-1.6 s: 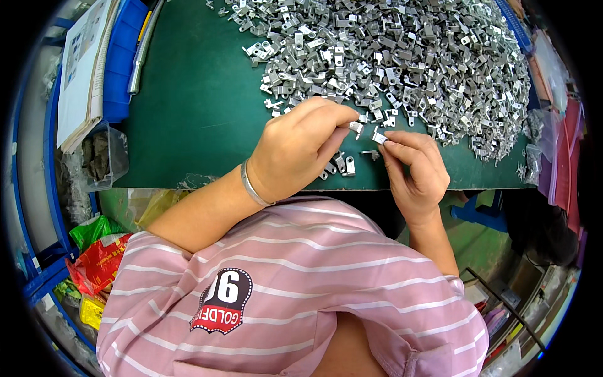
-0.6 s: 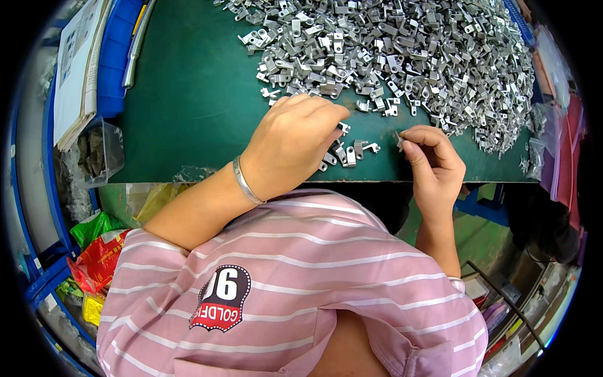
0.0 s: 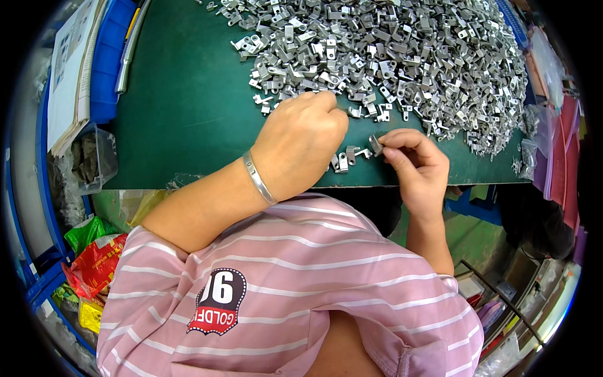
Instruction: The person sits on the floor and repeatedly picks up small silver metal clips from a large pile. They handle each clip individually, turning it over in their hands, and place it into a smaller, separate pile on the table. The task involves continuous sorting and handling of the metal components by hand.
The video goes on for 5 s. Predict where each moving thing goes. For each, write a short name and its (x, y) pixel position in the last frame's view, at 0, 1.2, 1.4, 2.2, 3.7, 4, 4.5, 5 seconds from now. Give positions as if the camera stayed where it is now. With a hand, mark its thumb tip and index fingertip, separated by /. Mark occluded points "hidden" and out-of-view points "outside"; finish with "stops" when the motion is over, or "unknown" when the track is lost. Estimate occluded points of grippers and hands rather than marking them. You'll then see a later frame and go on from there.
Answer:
silver metal clip: hidden hidden hidden hidden (382, 119) (380, 128) (387, 138) hidden
silver metal clip: hidden hidden hidden hidden (372, 109) (370, 109) (367, 118) (357, 130)
left hand: (326, 131)/(338, 123) (339, 119)/(344, 113) (345, 124)/(350, 114) (343, 140)/(346, 115) (346, 124)/(360, 112) (349, 123)/(357, 111) (360, 126)/(370, 105) (342, 136)/(348, 119)
right hand: (386, 149)/(387, 141) (362, 141)/(362, 118) (365, 137)/(361, 120) (363, 126)/(371, 108) (381, 130)/(387, 119) (387, 128)/(390, 126) (394, 124)/(388, 134) (370, 118)/(383, 116)

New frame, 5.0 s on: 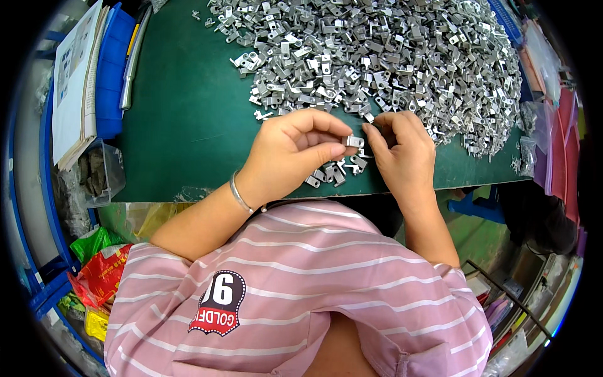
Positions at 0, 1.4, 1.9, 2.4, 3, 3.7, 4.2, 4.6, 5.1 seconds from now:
silver metal clip: hidden hidden (388, 121) (381, 139) (382, 121) hidden hidden hidden hidden
silver metal clip: hidden hidden hidden hidden hidden (356, 102) (370, 129) hidden hidden
handful of silver metal clips: (337, 171) (337, 171) (337, 171) (337, 171) (337, 171) (337, 171) (337, 171) (337, 171) (294, 215)
left hand: (340, 148)/(345, 131) (329, 158)/(334, 152) (327, 153)/(333, 146) (327, 154)/(334, 144) (330, 157)/(337, 146) (322, 168)/(323, 154) (318, 172)/(318, 151) (338, 203)/(359, 214) (308, 172)/(328, 174)
right hand: (368, 128)/(380, 125) (363, 123)/(366, 115) (391, 130)/(397, 128) (386, 146)/(384, 146) (388, 127)/(383, 117) (368, 114)/(364, 104) (381, 121)/(376, 118) (367, 142)/(366, 128) (317, 215)/(311, 211)

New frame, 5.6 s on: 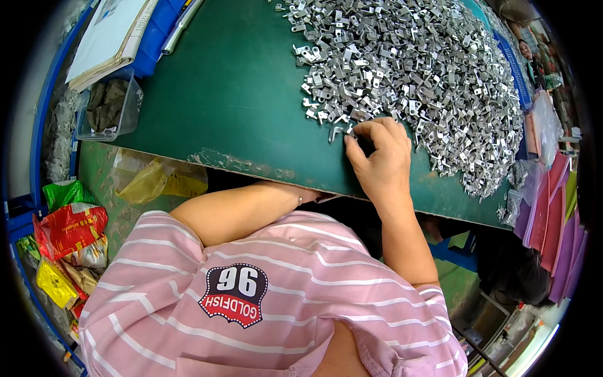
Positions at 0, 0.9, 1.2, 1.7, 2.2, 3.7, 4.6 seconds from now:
silver metal clip: (350, 133) (337, 134) (345, 158) stops
silver metal clip: hidden hidden hidden (341, 126) (356, 160) (351, 159) (351, 159)
silver metal clip: hidden hidden hidden hidden (339, 109) (320, 157) (320, 157)
left hand: (341, 128)/(358, 132) (304, 143)/(313, 130) (322, 167)/(328, 153) (322, 143)/(326, 125) (331, 118)/(336, 109) (318, 127)/(327, 117) (322, 122)/(332, 112)
right hand: (351, 138)/(360, 132) (342, 141)/(348, 141) (351, 165)/(350, 165) (350, 129)/(352, 122) (363, 157)/(364, 154) (366, 152)/(368, 144) (386, 142)/(381, 139)

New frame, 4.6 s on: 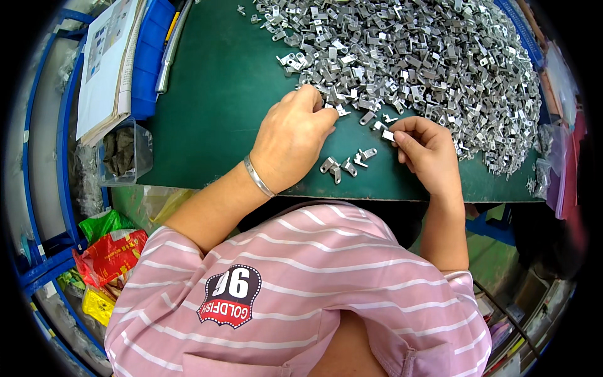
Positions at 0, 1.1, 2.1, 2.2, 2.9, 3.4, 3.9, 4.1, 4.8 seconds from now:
silver metal clip: (384, 132) (383, 155) (383, 151) (383, 151) (383, 151) hidden hidden hidden hidden
silver metal clip: (339, 111) (334, 113) (347, 139) (348, 140) (345, 143) (339, 160) hidden hidden hidden
silver metal clip: hidden (385, 123) (391, 138) (392, 138) (389, 128) (381, 152) hidden hidden hidden
silver metal clip: hidden hidden hidden hidden hidden hidden (317, 127) (317, 132) (326, 139)
silver metal clip: hidden hidden hidden hidden hidden hidden (372, 122) (382, 146) hidden
left hand: (325, 127)/(332, 115) (321, 104)/(329, 99) (331, 129)/(334, 127) (330, 129)/(334, 127) (333, 140)/(334, 133) (327, 156)/(335, 150) (311, 134)/(313, 123) (309, 134)/(314, 125) (319, 148)/(320, 131)
right hand: (396, 134)/(390, 131) (397, 155)/(391, 148) (394, 149)/(403, 142) (394, 149)/(402, 143) (396, 135)/(392, 129) (391, 148)/(388, 142) (379, 126)/(387, 125) (389, 123)/(395, 123) (386, 136)/(388, 126)

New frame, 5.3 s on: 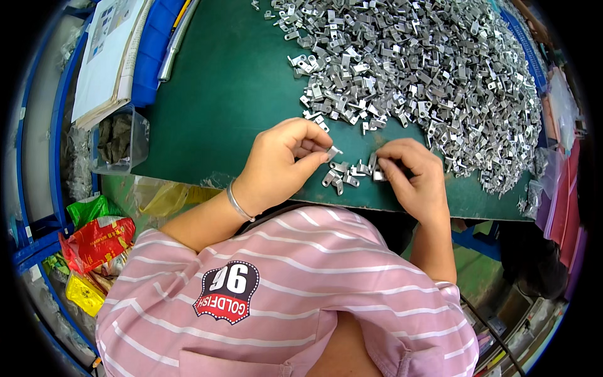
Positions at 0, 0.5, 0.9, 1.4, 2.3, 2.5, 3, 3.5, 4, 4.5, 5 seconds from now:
silver metal clip: (333, 153) (324, 166) (324, 166) (324, 166) hidden hidden hidden hidden hidden hidden hidden
silver metal clip: hidden (374, 127) (388, 139) (367, 156) hidden hidden hidden hidden hidden hidden hidden
silver metal clip: hidden hidden hidden hidden (363, 131) (362, 139) (392, 147) hidden hidden hidden hidden
silver metal clip: hidden hidden hidden hidden hidden hidden hidden (393, 108) (391, 133) hidden hidden
left hand: (324, 157)/(326, 144) (325, 136)/(330, 121) (311, 129)/(317, 121) (319, 133)/(319, 125) (331, 158)/(341, 153) (342, 159)/(348, 146) (349, 156)/(354, 151) (351, 165)/(353, 161) (352, 160)/(357, 148) (351, 164)/(356, 157) (350, 172)/(359, 152)
right hand: (386, 162)/(384, 155) (386, 134)/(388, 123) (396, 147)/(398, 141) (377, 162)/(377, 157) (365, 140)/(369, 128) (369, 137)/(370, 130) (395, 144)/(391, 134) (401, 113)/(398, 101) (393, 140)/(403, 136) (396, 118)/(396, 117) (380, 134)/(385, 125)

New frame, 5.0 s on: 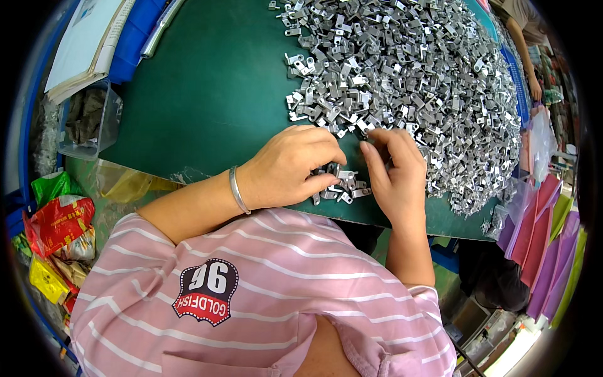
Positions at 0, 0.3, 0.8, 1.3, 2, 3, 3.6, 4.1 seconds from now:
silver metal clip: hidden hidden hidden (377, 150) (365, 159) hidden hidden hidden
right hand: (364, 148)/(369, 140) (367, 143)/(373, 136) (368, 134)/(377, 131) (388, 153)/(393, 148) (364, 165)/(380, 153) (374, 176)/(376, 173) (386, 156)/(389, 152) (388, 146)/(387, 140)

